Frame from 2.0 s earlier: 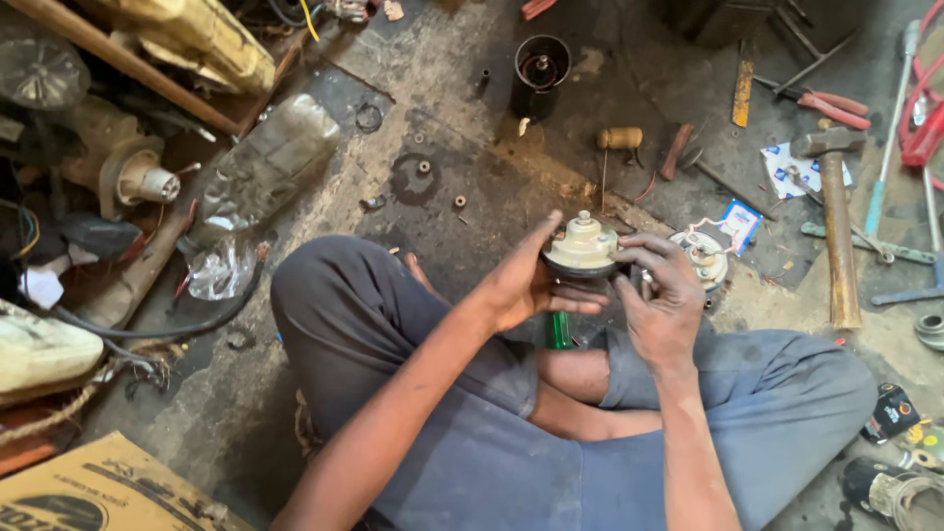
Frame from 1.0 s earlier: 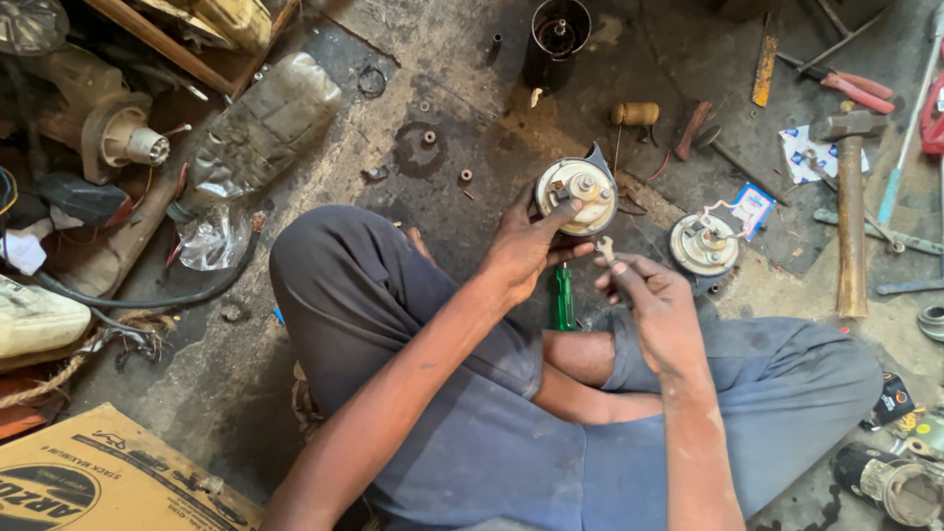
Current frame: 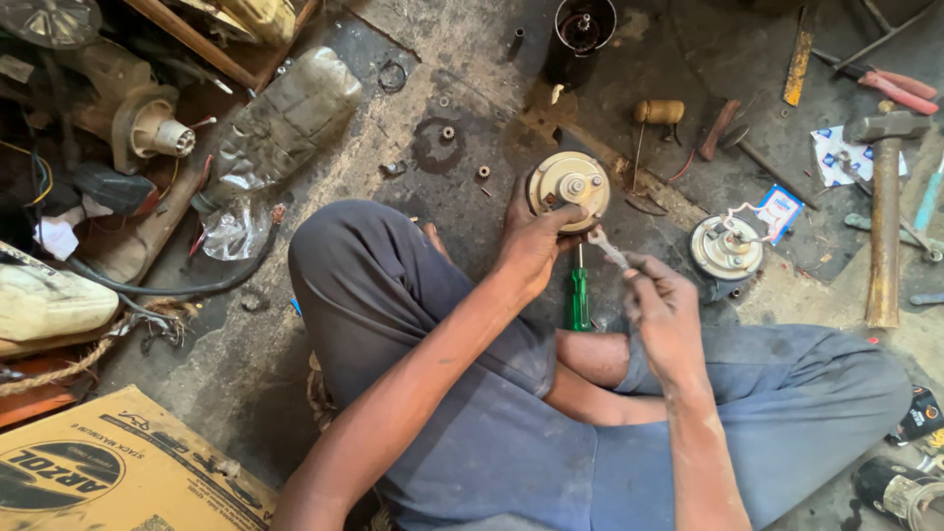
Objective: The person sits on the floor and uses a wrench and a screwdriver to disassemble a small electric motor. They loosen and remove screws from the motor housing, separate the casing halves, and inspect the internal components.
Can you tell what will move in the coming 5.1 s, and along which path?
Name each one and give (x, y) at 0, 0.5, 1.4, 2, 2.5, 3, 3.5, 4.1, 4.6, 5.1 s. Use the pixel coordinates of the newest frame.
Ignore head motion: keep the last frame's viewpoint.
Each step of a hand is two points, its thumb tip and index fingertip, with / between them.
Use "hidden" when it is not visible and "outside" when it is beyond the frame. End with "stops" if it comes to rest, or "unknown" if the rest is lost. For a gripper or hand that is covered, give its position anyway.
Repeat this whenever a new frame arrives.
round black and cream motor housing (horn-like): (568, 193) (573, 197) (583, 197) (587, 202) (593, 222) (594, 219) (590, 229) (582, 292) (579, 320) (569, 305)
small silver open-end wrench: (615, 257) (602, 268) (595, 270) (613, 274) (620, 291) (621, 296) (620, 270) (636, 296) (632, 318) (635, 282)
left hand: (582, 214)/(560, 169) (586, 220)/(565, 173) (595, 228)/(575, 170) (587, 230)/(584, 169) (585, 243)/(596, 191) (599, 245)/(588, 183) (610, 245)/(578, 182) (607, 311)/(584, 257) (600, 342)/(615, 315) (602, 303)/(601, 283)
right hand: (627, 269)/(611, 259) (606, 274)/(596, 270) (599, 270)/(590, 268) (611, 271)/(600, 261) (621, 290)/(603, 284) (616, 280)/(598, 285) (622, 279)/(624, 263) (635, 309)/(624, 297) (635, 328)/(631, 322) (654, 265)/(634, 276)

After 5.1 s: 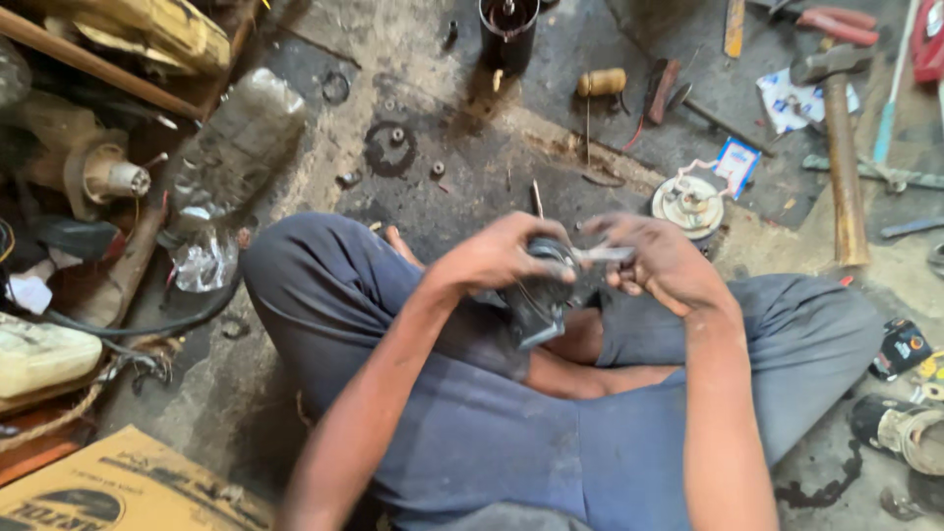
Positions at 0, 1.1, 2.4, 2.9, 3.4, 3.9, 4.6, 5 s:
round black and cream motor housing (horn-like): (540, 288) (554, 231) (555, 238) (560, 243) (561, 241) (560, 245) (596, 266) (607, 276)
small silver open-end wrench: (605, 255) (600, 166) (555, 190) (562, 213) (563, 201) (558, 204) (612, 241) (615, 269)
green-handled screwdriver: hidden (617, 290) (621, 299) (621, 306) (629, 310) (636, 302) (620, 352) (624, 369)
left hand: (571, 281)/(570, 261) (565, 221)/(556, 195) (564, 232)/(553, 203) (564, 246)/(559, 213) (569, 238)/(561, 212) (570, 241)/(557, 213) (600, 273)/(598, 243) (612, 286)/(621, 260)
right hand: (621, 236)/(604, 250) (637, 308)/(626, 281) (630, 322)/(623, 289) (631, 331)/(614, 306) (658, 314)/(629, 302) (680, 320)/(654, 293) (623, 341)/(597, 332) (626, 353)/(619, 345)

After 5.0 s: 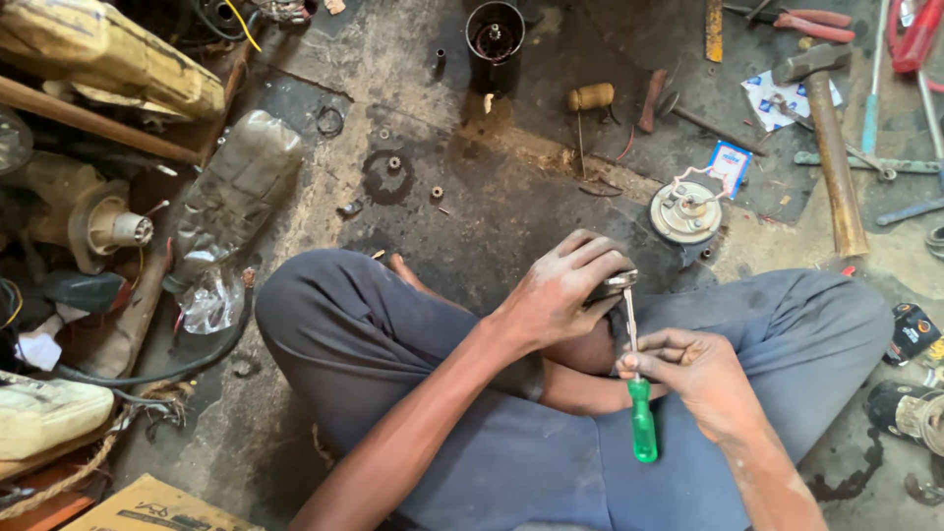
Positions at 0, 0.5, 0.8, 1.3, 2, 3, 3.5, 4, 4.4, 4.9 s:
round black and cream motor housing (horn-like): (612, 286) (613, 291) (616, 293) (616, 294) (619, 297) (628, 353) (605, 396) (591, 394) (594, 392) (601, 388)
small silver open-end wrench: (619, 279) (610, 284) (612, 284) (612, 288) (612, 285) (614, 349) (614, 313) (616, 304) (621, 304) (621, 293)
green-handled screwdriver: (637, 378) (659, 379) (666, 379) (647, 394) (722, 375) (708, 377) (702, 387) (699, 402) (704, 408) (723, 399)
left hand: (618, 296)/(625, 270) (617, 303)/(625, 280) (620, 307)/(627, 280) (620, 309)/(631, 281) (624, 316)/(631, 278) (626, 364)/(647, 318) (642, 345)/(631, 325) (630, 293)/(631, 329) (640, 294)/(632, 331) (641, 294)/(638, 330)
right hand: (637, 359)/(629, 352) (653, 344)/(630, 343) (639, 347)/(652, 342) (649, 349)/(636, 336) (705, 320)/(680, 304) (679, 330)/(656, 330) (651, 372)/(631, 363) (644, 390)/(636, 376) (649, 388)/(638, 373) (681, 363)/(669, 338)

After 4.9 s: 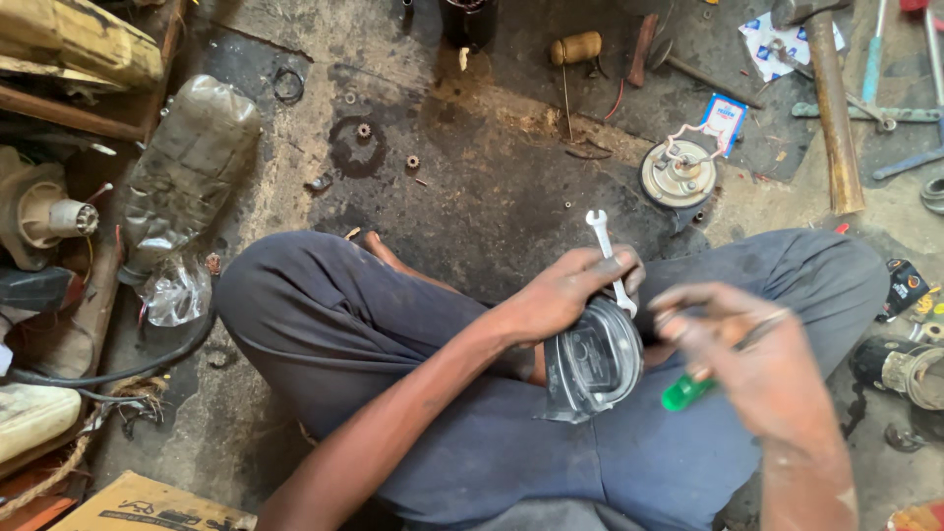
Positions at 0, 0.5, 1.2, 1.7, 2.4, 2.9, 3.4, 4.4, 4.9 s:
round black and cream motor housing (horn-like): (592, 360) (586, 378) (637, 355) (623, 342) (592, 270) (581, 251) stops
small silver open-end wrench: (611, 261) (677, 291) (716, 346) (705, 350) (614, 186) (608, 181) (621, 192) (578, 216) (585, 217)
green-handled screwdriver: (715, 366) (733, 337) (836, 398) (812, 403) (605, 477) (659, 334) (655, 337) stops
left hand: (632, 262)/(629, 299) (643, 380)/(628, 339) (640, 380)/(666, 324) (640, 375)/(653, 323) (613, 265)/(586, 233) (596, 244)/(576, 217) (593, 254)/(578, 222) (584, 255)/(569, 213) (590, 254)/(578, 220)
right hand: (673, 331)/(661, 305) (703, 280)/(696, 267) (755, 359)/(754, 329) (737, 364)/(729, 338) (624, 485)/(612, 455) (667, 365)/(659, 317) (671, 350)/(645, 325) (658, 346)/(651, 311) (685, 354)/(641, 323)

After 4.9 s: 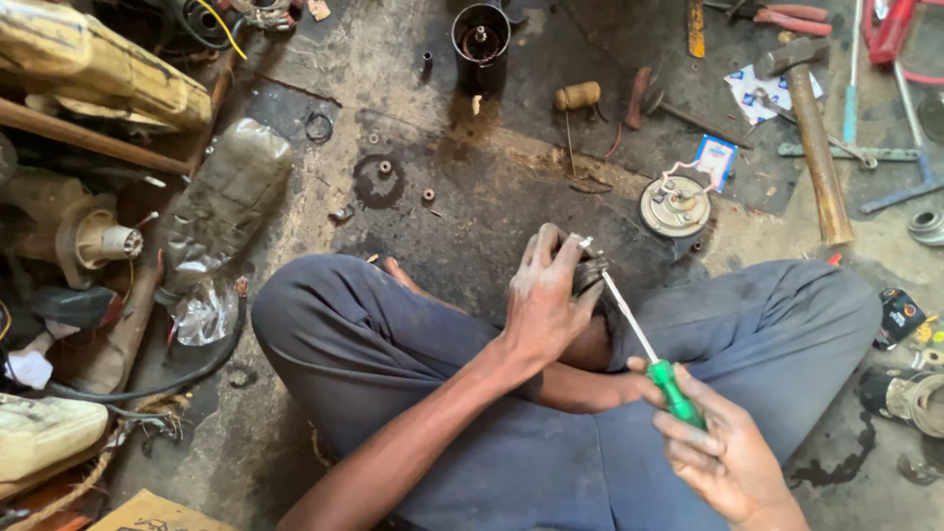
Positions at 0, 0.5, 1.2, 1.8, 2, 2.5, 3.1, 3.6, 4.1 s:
round black and cream motor housing (horn-like): (587, 276) (574, 268) (585, 281) (613, 347) (611, 349) (605, 328) (593, 304) (588, 291) (582, 290)
small silver open-end wrench: (590, 248) (567, 237) (587, 263) (630, 288) (654, 288) (636, 256) (606, 236) (605, 249) (592, 253)
green-handled screwdriver: (655, 363) (654, 339) (668, 362) (639, 292) (667, 281) (713, 295) (679, 375) (667, 374) (660, 358)
left hand: (596, 283)/(583, 251) (584, 270)/(567, 246) (598, 286)/(585, 258) (630, 360)/(632, 308) (636, 362)/(625, 316) (631, 329)/(619, 293) (607, 297)/(596, 266) (600, 287)/(591, 264) (593, 290)/(581, 266)
right hand: (689, 378)/(646, 349) (695, 353)/(657, 328) (687, 386)/(662, 354) (630, 317)/(642, 292) (648, 313)/(661, 297) (716, 340)/(713, 292) (696, 402)/(679, 359) (697, 394)/(651, 364) (678, 389)/(686, 335)

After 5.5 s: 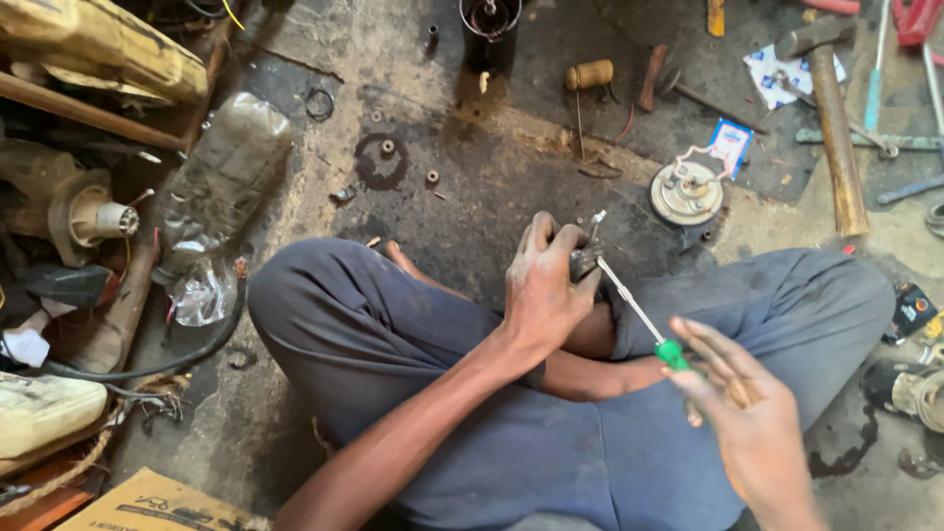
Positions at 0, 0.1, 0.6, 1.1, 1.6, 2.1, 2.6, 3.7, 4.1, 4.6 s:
round black and cream motor housing (horn-like): (584, 265) (589, 269) (603, 279) (619, 293) (620, 299) (571, 302) (532, 270) (453, 194) (537, 204) (539, 252)
small silver open-end wrench: (596, 230) (604, 235) (621, 249) (650, 278) (652, 284) (585, 222) (574, 204) (615, 199) (624, 194) hidden
green-handled screwdriver: (661, 342) (676, 342) (662, 374) (663, 380) (671, 384) (622, 281) (587, 253) (646, 228) (673, 230) hidden
left hand: (592, 265)/(581, 241) (597, 270)/(586, 246) (609, 286)/(603, 256) (625, 297)/(621, 269) (628, 297)/(622, 272) (592, 287)/(587, 251) (553, 234)/(544, 231) (405, 141)/(447, 147) (523, 188)/(517, 161) (548, 213)/(543, 204)
right hand: (696, 367)/(693, 326) (733, 363)/(689, 340) (696, 380)/(662, 354) (668, 360)/(644, 354) (646, 367)/(650, 351) (584, 249)/(572, 248) (568, 230)/(557, 235) (624, 210)/(623, 207) (648, 208)/(640, 215) (580, 268)/(578, 259)

